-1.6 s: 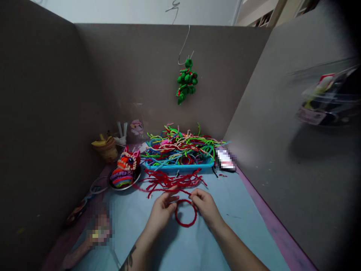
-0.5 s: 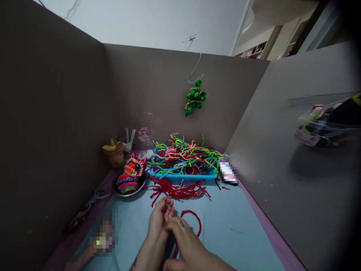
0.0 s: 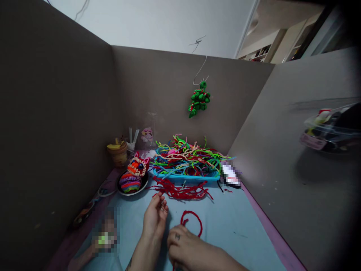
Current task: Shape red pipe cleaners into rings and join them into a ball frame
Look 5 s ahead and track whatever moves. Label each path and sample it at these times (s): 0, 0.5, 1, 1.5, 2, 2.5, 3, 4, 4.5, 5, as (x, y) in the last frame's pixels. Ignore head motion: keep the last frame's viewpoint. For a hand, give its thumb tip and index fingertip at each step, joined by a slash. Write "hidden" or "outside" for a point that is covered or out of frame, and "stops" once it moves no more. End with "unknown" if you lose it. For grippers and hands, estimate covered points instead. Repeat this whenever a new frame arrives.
red pipe cleaner: (168, 222) (164, 201) (159, 211) (171, 210) (174, 209) (175, 200) (164, 207) (160, 206) (152, 203) (152, 203)
red pipe cleaner: hidden hidden hidden hidden (199, 193) (224, 192) (186, 196) (182, 203) (180, 198) (184, 197)
left hand: (160, 197)/(159, 194) (160, 191)/(165, 191) (155, 194)/(157, 193) (169, 194)/(171, 188) (172, 194)/(177, 195) (165, 189)/(166, 181) (164, 193)/(165, 185) (169, 197)/(168, 192) (153, 189)/(150, 185) (155, 188)/(152, 183)
right hand: (171, 265)/(173, 264) (182, 199)/(179, 195) (182, 190)/(181, 190) (188, 182)/(186, 184) (186, 191)/(184, 193) (205, 185)/(203, 188) (191, 202)/(193, 205) (195, 215)/(189, 212) (207, 207)/(200, 202) (214, 204)/(211, 202)

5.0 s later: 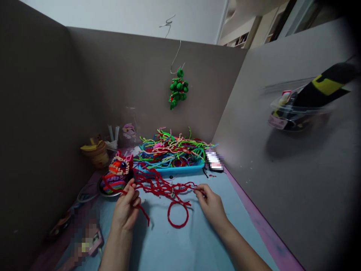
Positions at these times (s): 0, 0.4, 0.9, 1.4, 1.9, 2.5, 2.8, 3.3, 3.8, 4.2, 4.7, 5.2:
bunch of red pipe cleaners: (162, 187) (163, 187) (163, 188) (163, 188) (163, 188) (163, 188) (162, 185) (158, 178) (162, 178) (166, 169) (168, 169) (157, 197)
red pipe cleaner: (135, 201) (133, 199) (127, 199) (136, 201) (150, 207) (140, 206) (135, 206) (128, 203) (149, 208) (142, 209) (148, 208) (147, 210)
red pipe cleaner: (168, 190) (169, 187) (169, 194) (181, 190) (190, 169) (156, 202) (136, 200) (130, 202) (151, 210) (145, 211) (150, 210) (148, 212)
red pipe cleaner: hidden hidden hidden hidden hidden hidden hidden hidden hidden (143, 190) (151, 190) (151, 193)
left hand: (136, 186)/(134, 181) (138, 186)/(135, 183) (129, 186)/(124, 192) (142, 187)/(138, 189) (158, 194)/(158, 190) (138, 187)/(146, 189) (127, 192)/(137, 186) (119, 194)/(126, 185) (151, 189)/(153, 188) (143, 187)/(146, 188) (154, 190)/(153, 187) (151, 187)/(152, 193)
right hand: (197, 191)/(195, 190) (203, 189)/(198, 188) (205, 196)/(205, 201) (214, 197)/(218, 203) (203, 190)/(206, 196) (183, 210)/(186, 217) (165, 189)/(166, 183) (169, 187)/(161, 182) (174, 187)/(165, 183) (177, 180)/(171, 175) (170, 172)/(170, 169) (156, 191)/(155, 192)

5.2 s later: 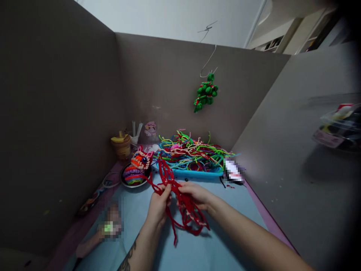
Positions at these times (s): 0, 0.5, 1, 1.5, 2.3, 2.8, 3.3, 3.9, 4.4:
bunch of red pipe cleaners: (180, 196) (190, 185) (198, 160) (196, 156) (177, 188) (180, 184) (185, 179) (193, 147) (192, 156)
red pipe cleaner: (166, 206) (162, 203) (159, 200) (160, 203) (165, 210) (166, 212) (164, 211) (162, 205) (168, 214)
red pipe cleaner: (168, 208) (164, 205) (161, 202) (162, 205) (166, 213) (167, 214) (166, 213) (164, 208) (170, 216)
red pipe cleaner: (169, 190) (170, 195) (171, 185) (166, 191) hidden hidden (175, 196) (174, 195) (181, 205)
left hand: (172, 184)/(171, 190) (163, 183)/(162, 187) (159, 180)/(159, 184) (158, 180)/(160, 186) (172, 184)/(169, 192) (176, 189)/(173, 192) (173, 187)/(169, 179) (169, 186)/(168, 181) (175, 197)/(174, 201)
right hand: (177, 189)/(175, 190) (185, 179)/(188, 181) (195, 162)/(199, 163) (196, 165)/(198, 163) (177, 194)/(180, 194) (179, 188)/(182, 190) (185, 185)/(184, 184) (193, 154)/(193, 145) (177, 173)/(177, 181)

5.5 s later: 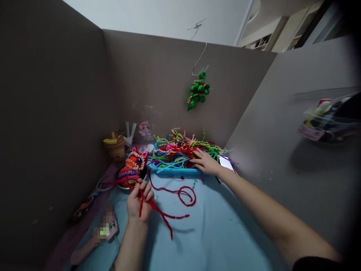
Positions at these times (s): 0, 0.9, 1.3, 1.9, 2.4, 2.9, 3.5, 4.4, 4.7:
red pipe cleaner ring: (187, 196) (187, 196) (187, 196) (187, 196) (187, 196) (188, 218) (198, 226) stops
red pipe cleaner: (150, 202) (153, 203) (152, 202) (153, 206) (156, 206) (160, 210) (177, 219) (176, 204) (177, 203)
red pipe cleaner: (153, 204) (156, 205) (155, 204) (156, 208) (158, 209) (162, 213) (180, 222) (183, 200) (178, 196)
red pipe cleaner: (142, 195) (145, 194) (144, 192) (144, 195) (150, 192) (158, 188) (184, 195) (177, 175) (199, 189)
red pipe cleaner: (168, 190) (168, 190) (168, 190) (185, 190) (197, 149) hidden hidden hidden hidden
left hand: (141, 183)/(139, 183) (146, 184)/(144, 183) (145, 184)/(142, 183) (146, 184)/(144, 183) (151, 184)/(151, 183) (158, 184)/(156, 186) (179, 188)/(173, 192) (183, 181)/(179, 182) (182, 192)/(184, 188)
right hand: (196, 166)/(190, 161) (199, 209)/(194, 211) (194, 194)/(191, 189) (192, 194)/(197, 194) (204, 150)/(205, 147) (194, 232)/(191, 232) (199, 195)/(193, 193) (204, 203)/(194, 194) (212, 197)/(209, 185)

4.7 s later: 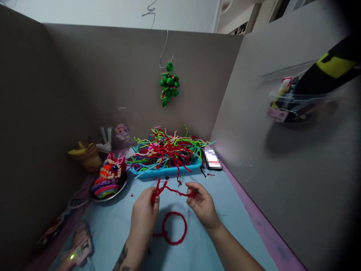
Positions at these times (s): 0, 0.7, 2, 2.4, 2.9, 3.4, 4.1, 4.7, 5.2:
red pipe cleaner: (152, 211) (148, 218) (147, 215) (148, 210) (153, 211) (145, 207) (145, 206) (160, 224) (164, 218)
red pipe cleaner: (155, 202) (149, 221) (149, 219) (150, 213) (155, 214) (148, 210) (149, 207) (161, 226) (166, 221)
red pipe cleaner: (175, 191) (175, 186) (174, 188) (154, 194) (160, 196) (161, 195) (162, 190) (176, 219) (183, 204)
left hand: (158, 197)/(161, 192) (160, 189)/(158, 187) (155, 192)/(153, 186) (147, 186)/(148, 180) (150, 187)/(152, 182) (140, 181)/(141, 180) (137, 184)/(131, 193) (167, 193)/(169, 193) (165, 191)/(165, 190)
right hand: (187, 198)/(186, 185) (194, 182)/(193, 182) (197, 184)/(192, 185) (177, 200)/(172, 190) (173, 205)/(173, 212) (185, 192)/(186, 200) (187, 191)/(187, 200) (168, 215)/(165, 218) (177, 192)/(174, 200)

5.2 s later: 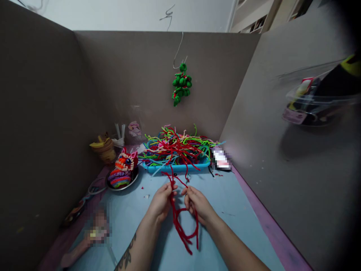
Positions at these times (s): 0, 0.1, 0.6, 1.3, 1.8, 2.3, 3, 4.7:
red pipe cleaner: (173, 209) (173, 210) (164, 198) (169, 204) (176, 209) (172, 208) (182, 217) (188, 194)
red pipe cleaner: (175, 212) (175, 214) (168, 196) (170, 204) (178, 209) (174, 206) (184, 215) (190, 193)
red pipe cleaner: (191, 198) (196, 197) (231, 207) (225, 210) stops
left hand: (174, 186)/(174, 184) (176, 187)/(177, 184) (160, 180)/(160, 176) (169, 182)/(167, 179) (178, 187)/(178, 189) (179, 188)/(180, 188) (194, 199)/(196, 205) (177, 192)/(183, 198)
right hand: (187, 187)/(183, 194) (192, 183)/(187, 191) (215, 191)/(216, 198) (170, 199)/(171, 203) (175, 197)/(179, 205) (191, 187)/(188, 191) (205, 179)/(203, 184) (228, 173)/(225, 177)

